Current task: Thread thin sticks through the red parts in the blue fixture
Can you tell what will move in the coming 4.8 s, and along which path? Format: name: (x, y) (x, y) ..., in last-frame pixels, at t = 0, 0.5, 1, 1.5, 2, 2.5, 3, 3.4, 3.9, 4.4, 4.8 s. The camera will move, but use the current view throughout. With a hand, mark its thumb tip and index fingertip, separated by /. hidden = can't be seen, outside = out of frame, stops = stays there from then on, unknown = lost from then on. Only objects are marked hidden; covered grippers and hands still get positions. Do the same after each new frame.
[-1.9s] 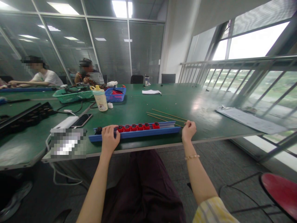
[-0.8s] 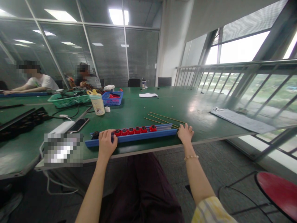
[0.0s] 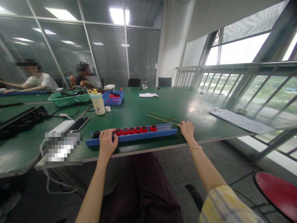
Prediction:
thin brass-colored stick: (163, 120) (163, 120) (164, 121) (164, 120) (165, 121) (166, 123) (166, 112) (143, 125) (140, 130) stops
thin brass-colored stick: (168, 118) (165, 118) (164, 120) (165, 120) (166, 119) (166, 122) (166, 111) (143, 124) (140, 127) stops
thin brass-colored stick: (163, 120) (163, 120) (164, 120) (164, 120) (165, 121) (166, 123) (166, 112) (143, 125) (140, 128) stops
left hand: (115, 135)/(116, 131) (115, 135)/(116, 131) (115, 135)/(116, 131) (115, 135)/(116, 131) (115, 135)/(116, 131) (115, 135)/(116, 132) (115, 135)/(116, 131) (114, 134)/(112, 125) (115, 134)/(117, 128) stops
right hand: (179, 125)/(181, 126) (180, 125)/(178, 124) (181, 126)/(179, 126) (181, 126)/(180, 126) (184, 126)/(183, 125) (181, 129)/(181, 130) (183, 121)/(181, 123) (166, 124)/(166, 127) (162, 126)/(161, 129) stops

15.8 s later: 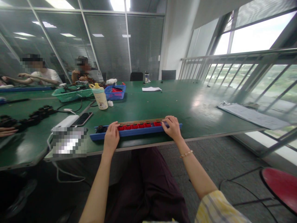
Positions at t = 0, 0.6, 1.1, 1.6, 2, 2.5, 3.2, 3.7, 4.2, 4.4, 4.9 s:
right hand: (163, 122)/(162, 122) (171, 117)/(170, 118) (170, 118)/(168, 118) (170, 118)/(168, 118) (170, 118)/(168, 117) (168, 118)/(166, 117) (169, 118)/(166, 118) (171, 118)/(167, 118) (177, 117)/(174, 115) (178, 116)/(175, 114) (181, 116)/(181, 115)

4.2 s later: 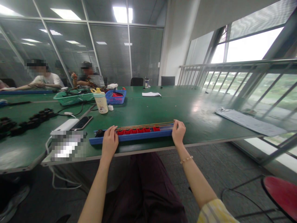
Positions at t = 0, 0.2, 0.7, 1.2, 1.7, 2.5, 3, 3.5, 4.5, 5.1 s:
thin brass-colored stick: (143, 125) (143, 125) (146, 125) (157, 124) (161, 121) (163, 118) (162, 119) stops
right hand: (177, 122)/(173, 121) (177, 121)/(175, 119) (181, 122)/(180, 121) (184, 122)/(183, 122) (184, 122)/(183, 123) (183, 125)/(184, 122) (182, 124)/(179, 124) (185, 128)/(181, 127) (183, 123)/(180, 122) (174, 125)/(171, 124)

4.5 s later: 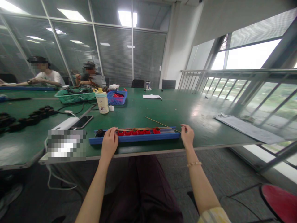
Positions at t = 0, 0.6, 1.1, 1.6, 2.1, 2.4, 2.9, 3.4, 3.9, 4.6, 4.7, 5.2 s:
thin brass-colored stick: (143, 128) (144, 128) (144, 129) (143, 128) (143, 128) (144, 128) (144, 128) (144, 128) (146, 128) (150, 128) (153, 128) (161, 125)
right hand: (184, 127)/(180, 126) (174, 128)/(171, 127) (172, 129)/(169, 126) (172, 128)/(169, 127) (173, 128)/(170, 128) (172, 128)/(169, 127) (174, 127)/(170, 128) (174, 127)/(171, 128) (177, 127)/(174, 127) (185, 125)/(180, 127) (186, 125)/(182, 127) unknown

